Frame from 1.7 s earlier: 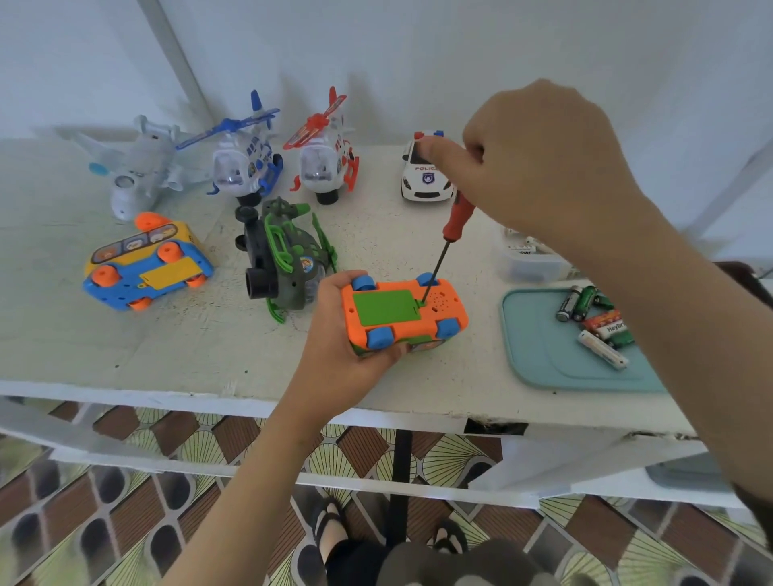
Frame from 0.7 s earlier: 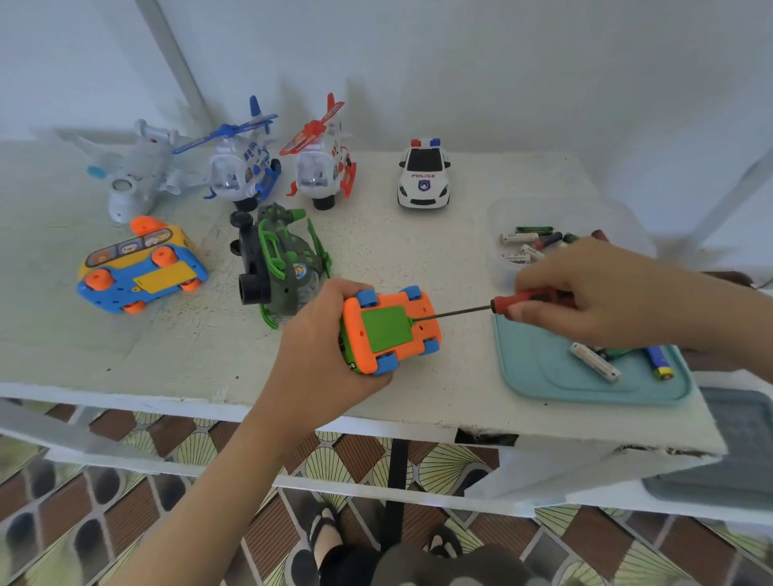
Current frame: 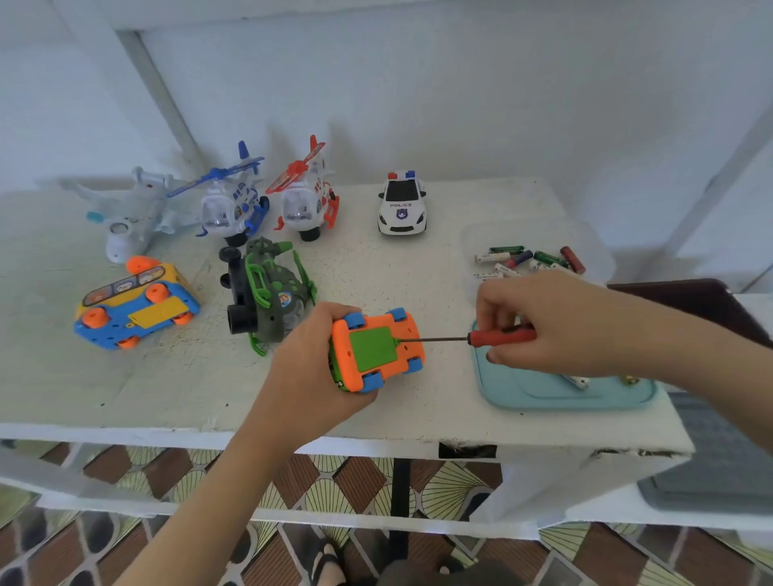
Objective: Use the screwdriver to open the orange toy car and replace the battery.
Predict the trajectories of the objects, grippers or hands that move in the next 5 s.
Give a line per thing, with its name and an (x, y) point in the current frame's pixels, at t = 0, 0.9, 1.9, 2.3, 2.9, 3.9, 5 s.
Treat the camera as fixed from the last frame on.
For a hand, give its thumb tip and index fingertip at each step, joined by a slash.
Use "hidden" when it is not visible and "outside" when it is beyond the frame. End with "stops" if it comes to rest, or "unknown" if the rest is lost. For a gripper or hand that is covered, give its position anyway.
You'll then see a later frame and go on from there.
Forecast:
orange and green toy phone car: (376, 350) (376, 353) (371, 358) (372, 363) (366, 356) (370, 341) (384, 334)
red-handled screwdriver: (476, 338) (475, 329) (467, 325) (472, 348) (472, 351) (468, 358) (519, 355)
left hand: (385, 386)/(367, 324) (386, 392)/(362, 329) (383, 401)/(357, 341) (380, 404)/(374, 344) (379, 397)/(351, 338) (377, 376)/(352, 326) (392, 319)/(356, 282)
right hand: (483, 348)/(484, 334) (472, 320)/(500, 349) (471, 325)/(491, 330) (463, 340)/(487, 376) (471, 362)/(483, 355) (467, 348)/(470, 381) (436, 362)/(402, 309)

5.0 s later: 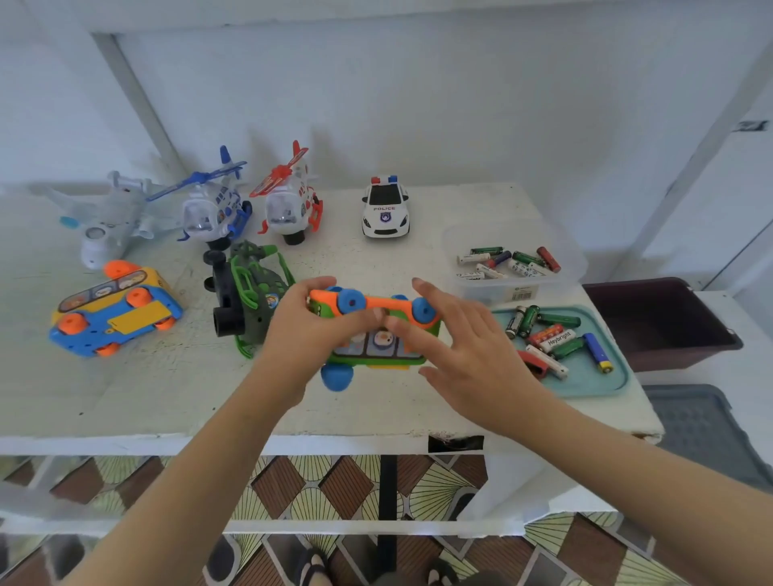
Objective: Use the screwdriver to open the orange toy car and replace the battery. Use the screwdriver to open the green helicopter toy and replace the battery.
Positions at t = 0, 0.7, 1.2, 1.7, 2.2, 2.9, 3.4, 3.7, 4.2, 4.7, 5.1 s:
orange and green toy phone car: (372, 331) (375, 265) (377, 275) (377, 274) (349, 261) stops
red-handled screwdriver: (529, 360) (529, 360) (529, 360) (529, 360) (529, 360) (529, 360) (529, 360) (529, 360) (489, 344) (481, 288) (314, 217)
green toy helicopter: (251, 296) (251, 296) (251, 296) (251, 296) (254, 289) (265, 303) (276, 344) (290, 356) (291, 344) (285, 340) (270, 319)
left hand: (380, 316)/(344, 282) (350, 229)/(357, 242) (368, 255)/(368, 257) (343, 239)/(326, 210) (282, 304)/(233, 314) (271, 363)/(234, 315) (201, 335)/(188, 252) (235, 374)/(242, 334) (243, 371)/(244, 331) (241, 374)/(234, 341) (231, 356)/(217, 328)
right hand: (423, 358)/(390, 305) (349, 291)/(378, 291) (364, 297)/(385, 287) (366, 300)/(385, 277) (382, 302)/(388, 263) (238, 293)/(261, 291) (248, 342)/(250, 319) (259, 337)/(268, 322) (491, 338)/(504, 336) (472, 304)/(479, 302) (338, 218)/(371, 216)

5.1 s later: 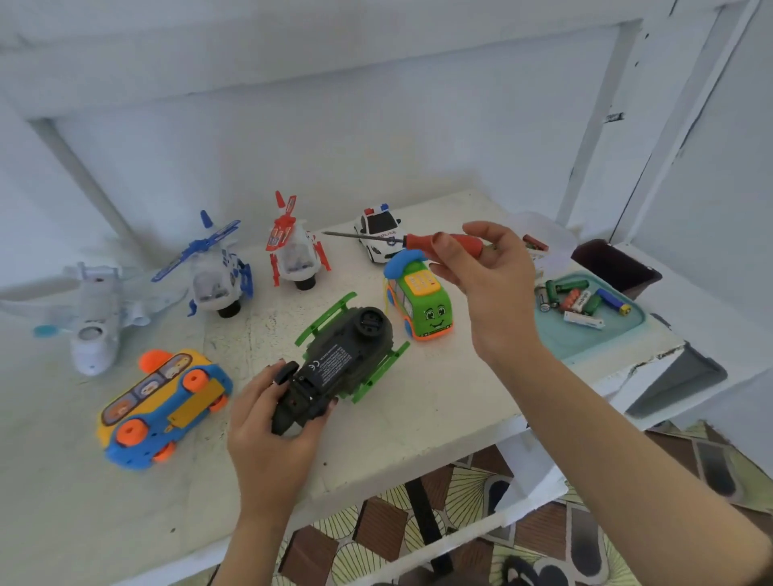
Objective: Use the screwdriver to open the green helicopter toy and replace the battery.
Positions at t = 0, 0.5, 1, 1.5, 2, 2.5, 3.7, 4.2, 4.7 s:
red-handled screwdriver: (413, 242) (325, 310) (301, 324) (278, 330) (275, 335) (267, 341) stops
green toy helicopter: (337, 360) (324, 357) (318, 361) stops
right hand: (437, 237)/(465, 229) (332, 283)/(327, 248) (305, 299)/(300, 266) (293, 309)/(252, 273) (284, 292)/(277, 277) (265, 291)/(258, 263) (280, 284)/(263, 264) (270, 283)/(254, 261) (254, 287)/(250, 259)

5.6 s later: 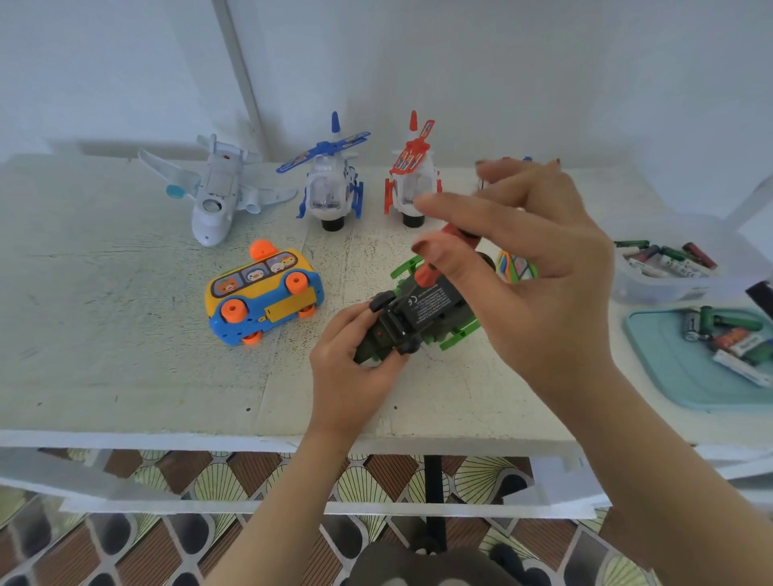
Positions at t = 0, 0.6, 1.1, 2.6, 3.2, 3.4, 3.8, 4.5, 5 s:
red-handled screwdriver: (426, 274) (423, 275) (427, 270) (428, 263) (453, 312) (440, 324) (439, 337) (444, 283) (421, 291)
green toy helicopter: (425, 308) (424, 309) (426, 310) (415, 297) (403, 286) (394, 281) (398, 284) (403, 300) (396, 300)
left hand: (403, 342)/(386, 313) (408, 338)/(386, 312) (411, 337)/(389, 310) (400, 332)/(374, 311) (389, 325)/(363, 311) (383, 322)/(356, 311) (382, 323)/(357, 313) (381, 329)/(359, 289) (377, 328)/(357, 288)
right hand: (429, 221)/(437, 171) (424, 216)/(422, 185) (442, 212)/(427, 181) (439, 240)/(427, 190) (466, 317)/(454, 322) (448, 332)/(438, 332) (447, 342)/(433, 334) (469, 276)/(487, 234) (444, 283)/(449, 249)

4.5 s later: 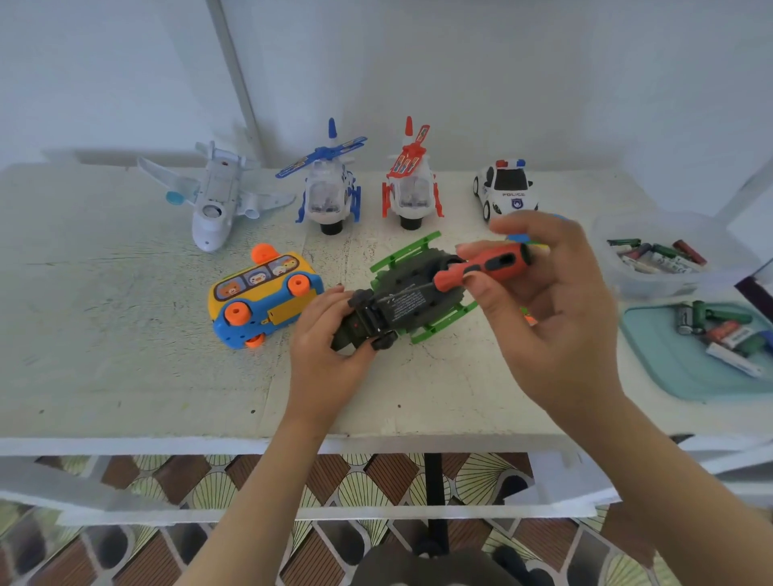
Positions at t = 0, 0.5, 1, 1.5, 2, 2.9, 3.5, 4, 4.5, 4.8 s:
red-handled screwdriver: (447, 279) (425, 288) (411, 285) (402, 267) (387, 270) (375, 272) (394, 265) (389, 268) (390, 263) (387, 270)
right hand: (471, 272)/(488, 231) (447, 279)/(451, 246) (434, 278)/(424, 229) (426, 244)/(406, 196) (407, 232)/(381, 196) (374, 240)/(367, 207) (425, 221)/(403, 199) (399, 237)/(393, 205) (414, 229)/(388, 191) (397, 223)/(382, 197)

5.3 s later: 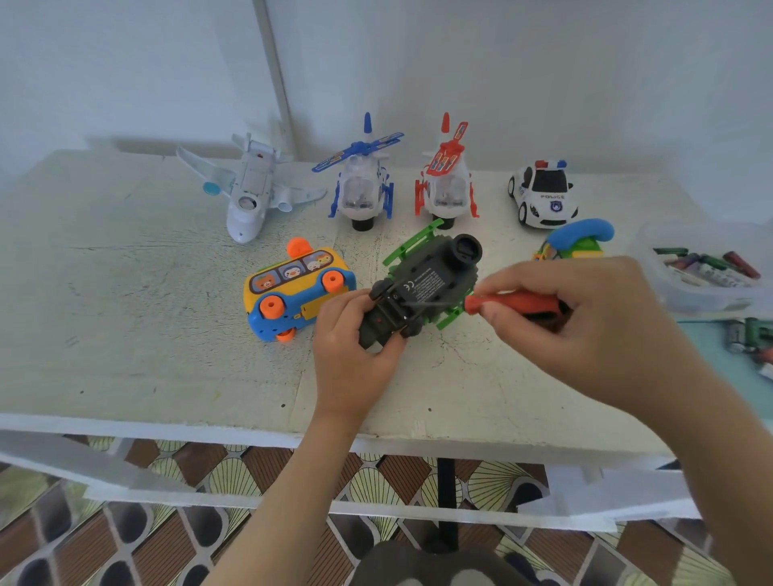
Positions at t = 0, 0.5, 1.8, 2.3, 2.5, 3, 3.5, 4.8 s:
red-handled screwdriver: (475, 303) (458, 336) (479, 277) (460, 290) (458, 278) (447, 282) (452, 286) (439, 288)
green toy helicopter: (424, 288) (414, 280) (428, 300) stops
left hand: (399, 325)/(375, 303) (394, 321)/(367, 309) (418, 328)/(393, 304) (415, 331)/(393, 306) (415, 333)/(393, 309) (410, 337)/(395, 312) (416, 336)/(394, 318) (416, 331)/(392, 316)
right hand: (480, 303)/(467, 299) (459, 350)/(445, 333) (490, 258)/(501, 241) (467, 278)/(471, 230) (466, 258)/(498, 181) (467, 228)/(454, 211) (479, 227)/(464, 211) (450, 252)/(443, 205)

